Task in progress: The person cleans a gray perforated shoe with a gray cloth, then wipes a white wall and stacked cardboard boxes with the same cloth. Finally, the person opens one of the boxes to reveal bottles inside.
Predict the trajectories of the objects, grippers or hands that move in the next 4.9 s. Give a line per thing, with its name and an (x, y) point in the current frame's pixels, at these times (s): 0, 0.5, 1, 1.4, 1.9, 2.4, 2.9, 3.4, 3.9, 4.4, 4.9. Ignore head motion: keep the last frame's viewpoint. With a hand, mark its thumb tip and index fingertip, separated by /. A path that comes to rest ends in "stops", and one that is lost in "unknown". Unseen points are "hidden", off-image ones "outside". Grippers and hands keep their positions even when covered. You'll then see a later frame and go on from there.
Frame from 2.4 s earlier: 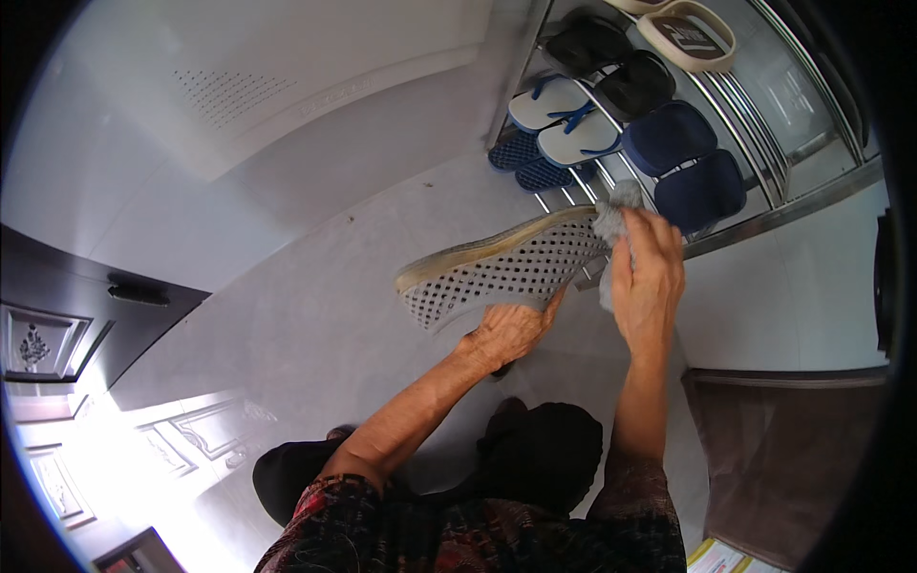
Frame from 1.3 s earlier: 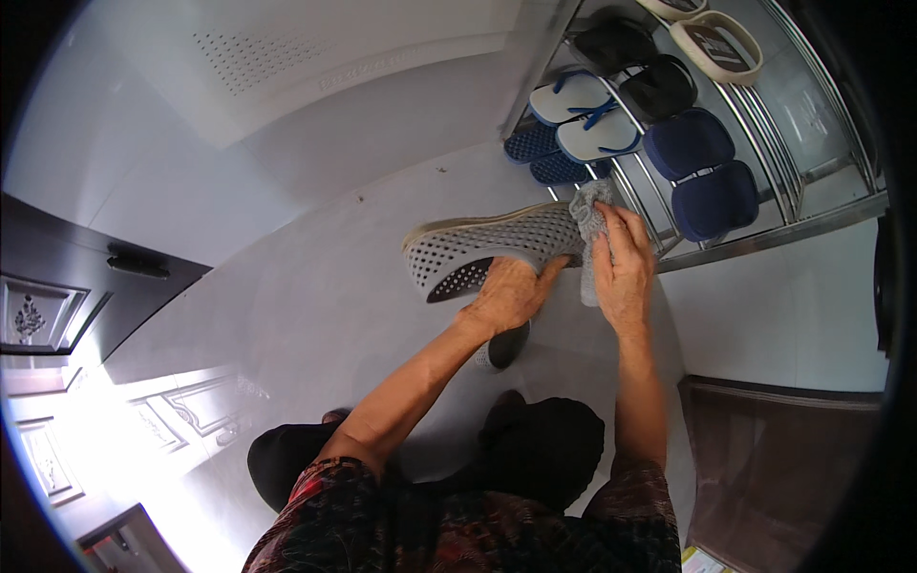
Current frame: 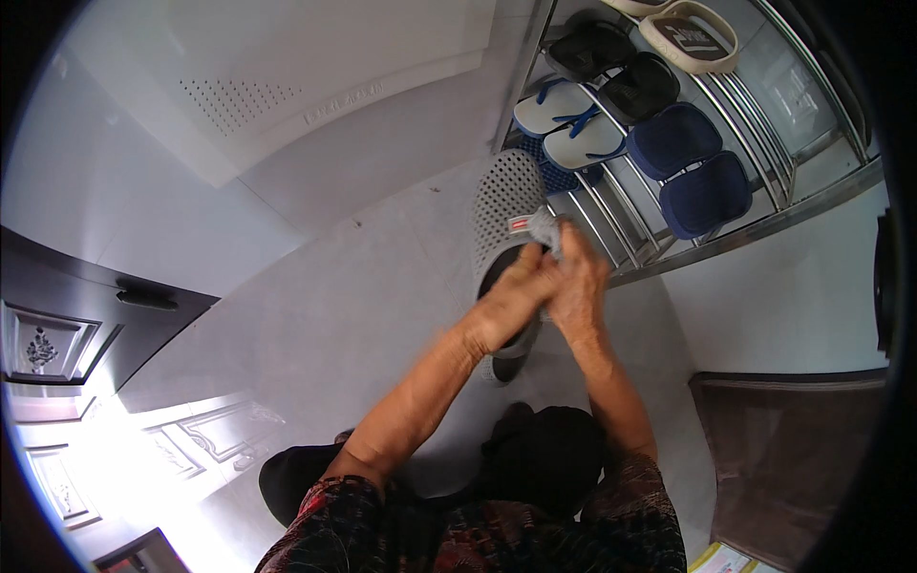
gray perforated shoe: (507, 232) (534, 225) (503, 206) (525, 208) (450, 196) (474, 199) (519, 218) (545, 266) (581, 237) (553, 245) (596, 217)
gray cloth: (546, 229) (576, 220) (510, 235) (555, 324) (530, 290) (534, 295) (567, 306) (529, 344) (555, 301) (548, 335) (574, 305)
left hand: (567, 261)/(562, 258) (484, 227)/(536, 241) (461, 223)/(516, 230) (477, 223)/(530, 234) (401, 203)/(477, 190) (415, 209)/(499, 203) (463, 218)/(515, 225) (502, 250)/(518, 262) (496, 252)/(498, 258) (481, 245)/(483, 248) (486, 246)/(489, 249)
right hand: (547, 251)/(556, 225) (570, 225)/(580, 196) (528, 257)/(527, 236) (562, 335)/(548, 323) (542, 310)/(535, 290) (531, 297)/(535, 274) (552, 285)/(557, 279) (538, 312)/(525, 300) (565, 273)/(562, 267) (553, 309)/(544, 299) (590, 276)/(586, 261)

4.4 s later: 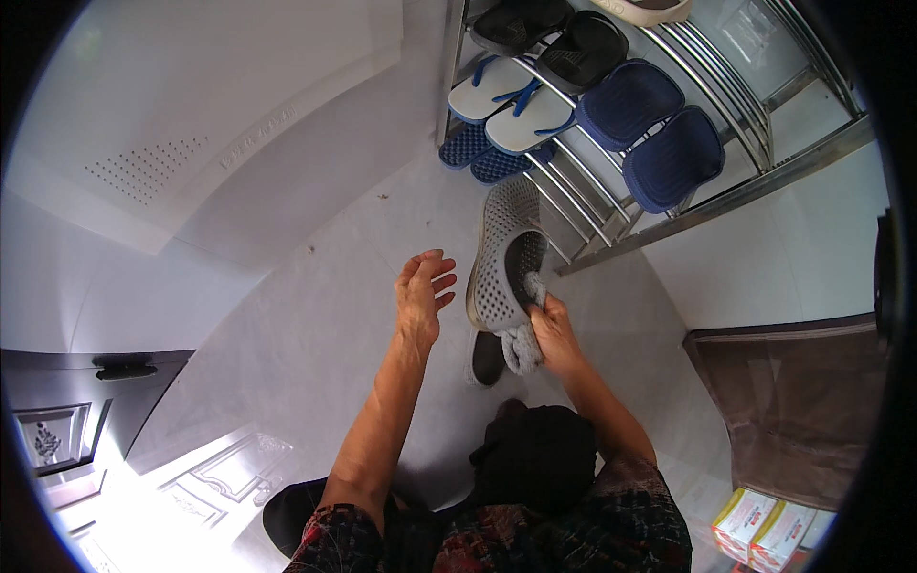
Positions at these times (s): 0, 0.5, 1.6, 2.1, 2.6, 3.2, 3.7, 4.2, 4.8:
gray perforated shoe: (506, 254) (551, 214) (567, 172) stops
gray perforated shoe: (487, 355) (487, 355) (490, 327) (498, 287) (403, 281) (438, 277) (390, 348) (378, 352) (403, 349)
gray cloth: (524, 332) (547, 296) (510, 316) (507, 293) (502, 302) (519, 324) (507, 234) (549, 299) (506, 256)
left hand: (436, 254)/(440, 254) (442, 254)/(447, 255) (442, 259)/(447, 259) (484, 286)/(497, 302) (430, 244)/(449, 232) (415, 234)/(465, 219) (440, 245)/(488, 216) (473, 257)/(492, 242) (512, 312)/(509, 301)
right hand: (526, 305)/(515, 296) (560, 263)/(552, 248) (501, 327)/(522, 300) (508, 309)/(518, 277) (492, 288)/(492, 262) (521, 321)/(502, 280) (528, 231)/(537, 187) (562, 286)/(553, 248) (503, 266)/(496, 215)

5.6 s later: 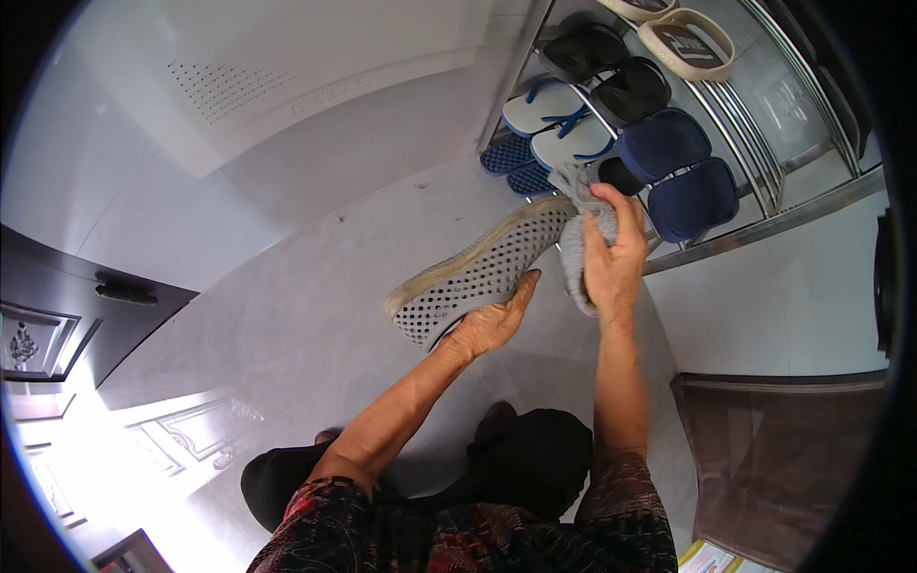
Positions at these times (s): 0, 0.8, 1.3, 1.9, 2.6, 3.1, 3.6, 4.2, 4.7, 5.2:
gray perforated shoe: (477, 274) (494, 240) (453, 224) (473, 226) (513, 213) (513, 229) (474, 214) (460, 222) (519, 228) (493, 229)
gray cloth: (582, 235) (534, 250) (542, 309) (509, 285) (561, 300) (571, 239) (475, 271) (508, 290) (547, 321) (576, 355)
left hand: (537, 290)/(531, 272) (486, 237)/(509, 228) (420, 209)/(450, 189) (453, 219)/(489, 213) (477, 217)/(513, 226) (478, 227)/(506, 224) (461, 231)/(479, 223) (420, 215)/(482, 219) (476, 227)/(515, 232) (464, 225)/(495, 235)
right hand: (590, 225)/(596, 187) (539, 252)/(544, 214) (524, 312)/(541, 270) (492, 296)/(518, 245) (558, 255)/(559, 228) (574, 222)/(578, 184) (487, 301)/(475, 275) (499, 304)/(505, 290) (542, 287)/(531, 256) (569, 349)/(570, 311)

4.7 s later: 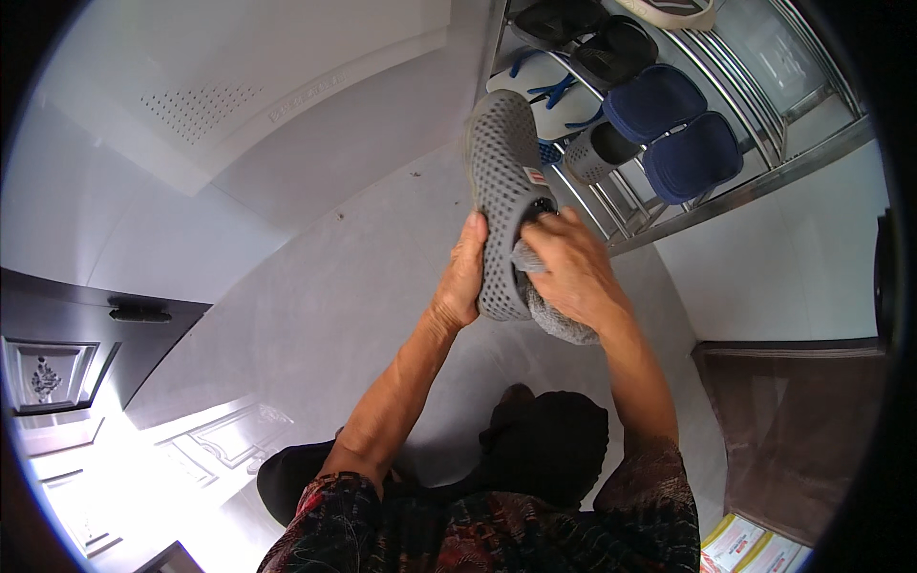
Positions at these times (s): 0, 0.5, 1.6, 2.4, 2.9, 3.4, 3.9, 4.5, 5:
gray perforated shoe: (510, 203) (486, 208) (612, 212) (631, 203) stops
gray cloth: (549, 298) (582, 332) (568, 293) (556, 310) (557, 216) (533, 227) (588, 345) (641, 272) (689, 210)
left hand: (467, 208)/(511, 209) (457, 207)/(493, 214) (546, 239)/(547, 233) (480, 215)/(487, 217) (449, 217)/(453, 222) (446, 219)/(453, 224) (465, 217)/(468, 223) (487, 213)/(489, 214) (492, 208)/(496, 211)
right hand: (541, 262)/(526, 231) (574, 325)/(573, 286) (579, 253)/(588, 251) (558, 283)/(572, 257) (569, 196)/(573, 175) (544, 218)/(547, 195) (600, 340)/(607, 323) (655, 276)/(682, 255) (686, 223)/(726, 204)

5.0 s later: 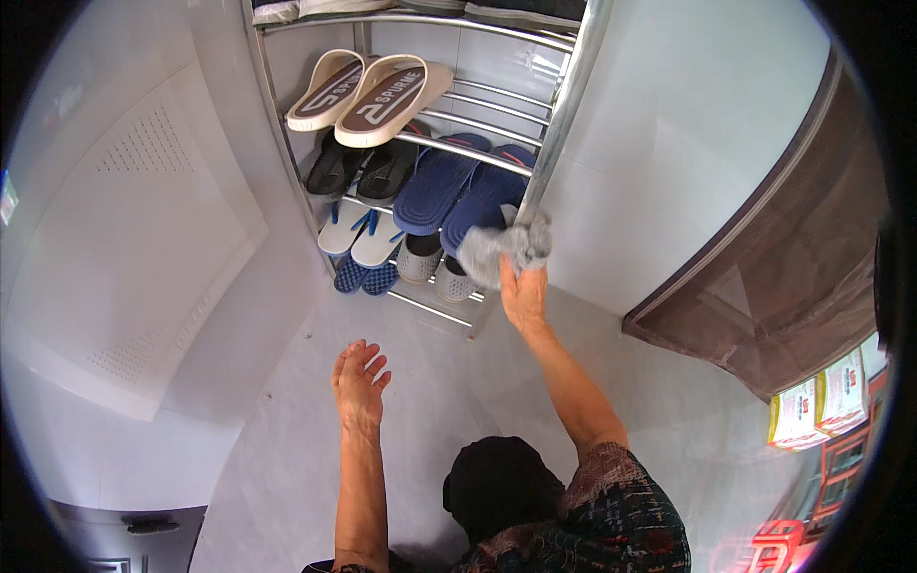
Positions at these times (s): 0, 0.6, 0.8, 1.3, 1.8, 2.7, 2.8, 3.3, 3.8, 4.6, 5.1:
gray cloth: (502, 249) (530, 150) (523, 214) (559, 43) (583, 83) outside outside outside outside outside outside
left hand: (356, 345)/(364, 344) (364, 343)/(370, 342) (363, 342)/(368, 340) (363, 339)/(368, 337) (367, 335)/(373, 336) outside outside outside outside outside outside
right hand: (507, 260)/(529, 221) (537, 159)/(576, 103) (547, 205)/(577, 158) (579, 15)/outside (606, 54)/(617, 33) unknown

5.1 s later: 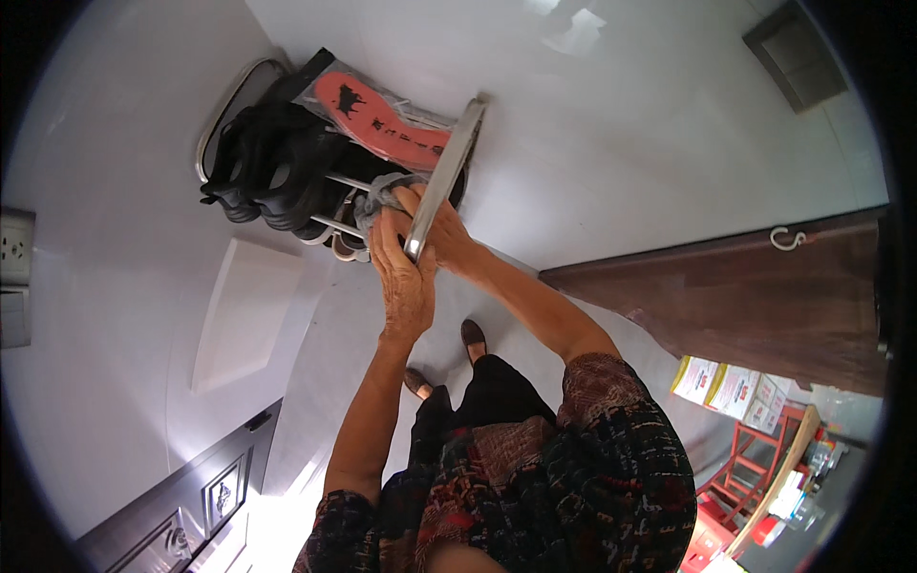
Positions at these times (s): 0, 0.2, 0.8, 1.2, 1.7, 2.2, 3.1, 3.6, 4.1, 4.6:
gray cloth: (384, 198) (448, 227) (562, 248) (579, 238) (631, 208) (631, 216) (628, 217) (612, 232) (673, 61) (678, 215)
metal shoe rack: (351, 186) (351, 186) (351, 186) (351, 186) (351, 186) (351, 186) (382, 199) (382, 204) (386, 211) (386, 211)
left hand: (430, 253)/(387, 216) (431, 251)/(388, 212) (409, 246)/(368, 215) (408, 242)/(364, 218) (411, 232)/(379, 208) (408, 238)/(375, 215) (416, 240)/(385, 217) (418, 240)/(379, 217) (464, 339)/(445, 324) (509, 386)/(497, 364)
right hand: (402, 234)/(393, 216) (444, 262)/(444, 241) (581, 248)/(576, 234) (597, 238)/(593, 215) (659, 193)/(647, 179) (654, 198)/(641, 192) (648, 202)/(636, 194) (618, 220)/(611, 211) (702, 86)/(702, 57) (709, 205)/(704, 188)

